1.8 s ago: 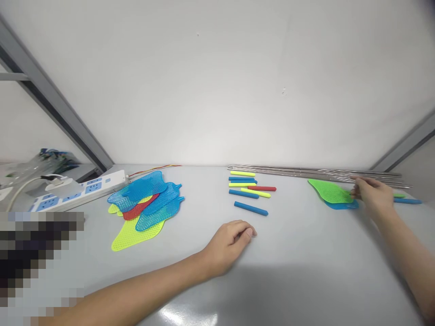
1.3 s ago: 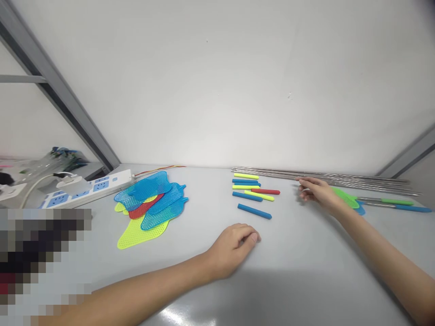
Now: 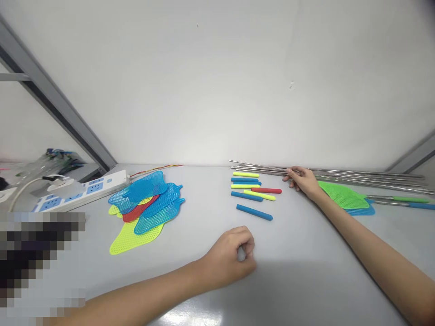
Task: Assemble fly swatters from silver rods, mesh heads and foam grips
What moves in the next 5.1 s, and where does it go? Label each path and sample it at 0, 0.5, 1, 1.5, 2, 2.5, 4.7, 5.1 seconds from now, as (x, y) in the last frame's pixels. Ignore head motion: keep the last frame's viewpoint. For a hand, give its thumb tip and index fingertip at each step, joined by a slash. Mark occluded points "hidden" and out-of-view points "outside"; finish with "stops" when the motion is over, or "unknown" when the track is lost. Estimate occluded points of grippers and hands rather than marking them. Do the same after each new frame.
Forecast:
silver metal rod: (319, 173) (320, 172) (313, 167) (275, 183) (300, 189) (293, 204) (302, 203) (306, 202)
left hand: (245, 258)/(247, 257) (246, 255)/(257, 255) (249, 248)/(257, 250) (230, 210)/(232, 200) (214, 195)/(233, 213) (217, 195)/(231, 216) (114, 197)/(77, 200) (224, 213)/(217, 195)
right hand: (286, 171)/(284, 171) (290, 170)/(288, 168) (287, 165)/(285, 163) (255, 193)/(247, 189) (258, 214)/(245, 209) (266, 192)/(266, 217) (269, 183)/(269, 210) (269, 184)/(268, 210)

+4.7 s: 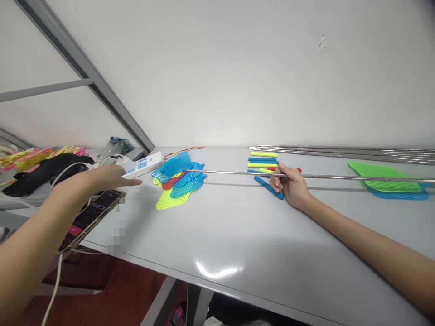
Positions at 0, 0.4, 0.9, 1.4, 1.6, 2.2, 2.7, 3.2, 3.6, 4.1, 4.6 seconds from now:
silver metal rod: (316, 177) (322, 178) (317, 178) (302, 184) (301, 180) (302, 190) (297, 196) (296, 197) (296, 195) (295, 193) (299, 189)
left hand: (153, 169)/(131, 171) (237, 185)/(232, 170) (252, 179)/(235, 185) (248, 182)/(232, 181) (250, 182)/(236, 184) (250, 185)/(243, 178) (242, 186)/(238, 175) (241, 187)/(242, 179) (242, 187)/(245, 180) (242, 188)/(247, 184) (243, 184)/(240, 185)
right hand: (282, 158)/(280, 185) (282, 160)/(280, 185) (276, 164)/(276, 189) (272, 171)/(271, 197) (277, 168)/(274, 189) (279, 176)/(277, 200) (267, 183)/(271, 208) (266, 184)/(266, 209) (265, 182)/(266, 209) (264, 180)/(265, 207) (262, 179)/(261, 203)

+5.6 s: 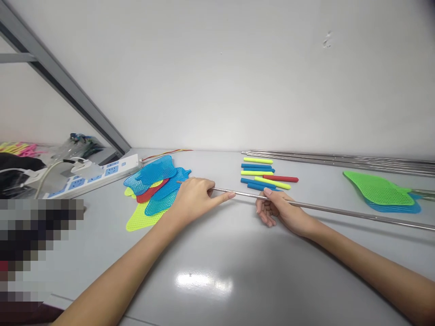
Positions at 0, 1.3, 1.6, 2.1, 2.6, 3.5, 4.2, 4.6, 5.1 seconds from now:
left hand: (234, 193)/(207, 201) (239, 195)/(215, 208) (238, 195)/(215, 208) (237, 195)/(215, 209) (236, 195)/(217, 209) (232, 196)/(222, 209) stops

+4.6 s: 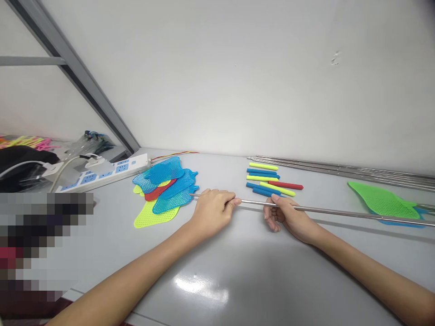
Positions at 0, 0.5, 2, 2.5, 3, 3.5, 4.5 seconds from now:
silver metal rod: (315, 209) (316, 210) (321, 215) (321, 215) (320, 214) (319, 221) (319, 224)
left hand: (237, 199)/(229, 213) (240, 199)/(228, 212) (233, 195)/(207, 201) (232, 196)/(203, 203) (233, 194)/(205, 202) (234, 197)/(208, 204) (241, 202)/(213, 207)
right hand: (269, 195)/(267, 218) (270, 195)/(266, 218) (267, 195)/(263, 219) (266, 195)/(263, 219) (269, 194)/(264, 217) (267, 196)/(261, 220) (264, 203)/(260, 223)

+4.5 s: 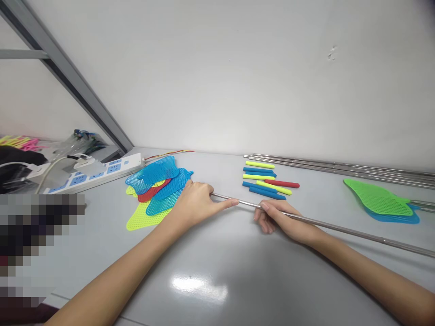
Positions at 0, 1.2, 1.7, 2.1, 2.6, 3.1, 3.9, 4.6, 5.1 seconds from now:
silver metal rod: (315, 222) (316, 215) (316, 213) (316, 213) (317, 211) (317, 210) (317, 207) (316, 208) (318, 224)
left hand: (237, 201)/(208, 207) (238, 200)/(212, 213) (238, 200)/(213, 214) (236, 201)/(216, 215) (236, 201)/(219, 213) (235, 201)/(221, 214) (235, 202)/(223, 216) (239, 202)/(225, 212) (244, 204)/(224, 209)

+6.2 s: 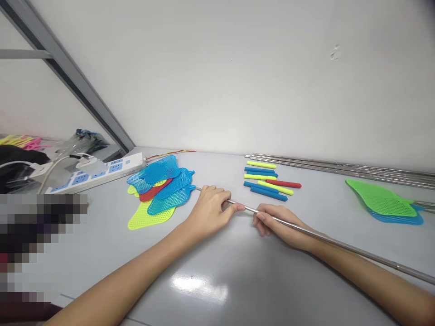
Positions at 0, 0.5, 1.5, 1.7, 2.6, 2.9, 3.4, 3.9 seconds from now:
silver metal rod: (318, 236) (317, 234) (319, 230) (317, 229) (319, 220) (318, 225) (319, 213) (320, 213)
left hand: (239, 203)/(225, 212) (240, 205)/(233, 205) (244, 208)/(234, 213) (245, 208)/(232, 214) (243, 205)/(220, 213) (244, 205)/(222, 207) (220, 188)/(215, 186) (213, 185)/(209, 185)
right hand: (257, 214)/(256, 228) (257, 214)/(256, 229) (257, 211)/(255, 228) (257, 210)/(255, 227) (258, 206)/(255, 222) (258, 207)/(254, 222) (268, 195)/(263, 214) (268, 194)/(263, 213)

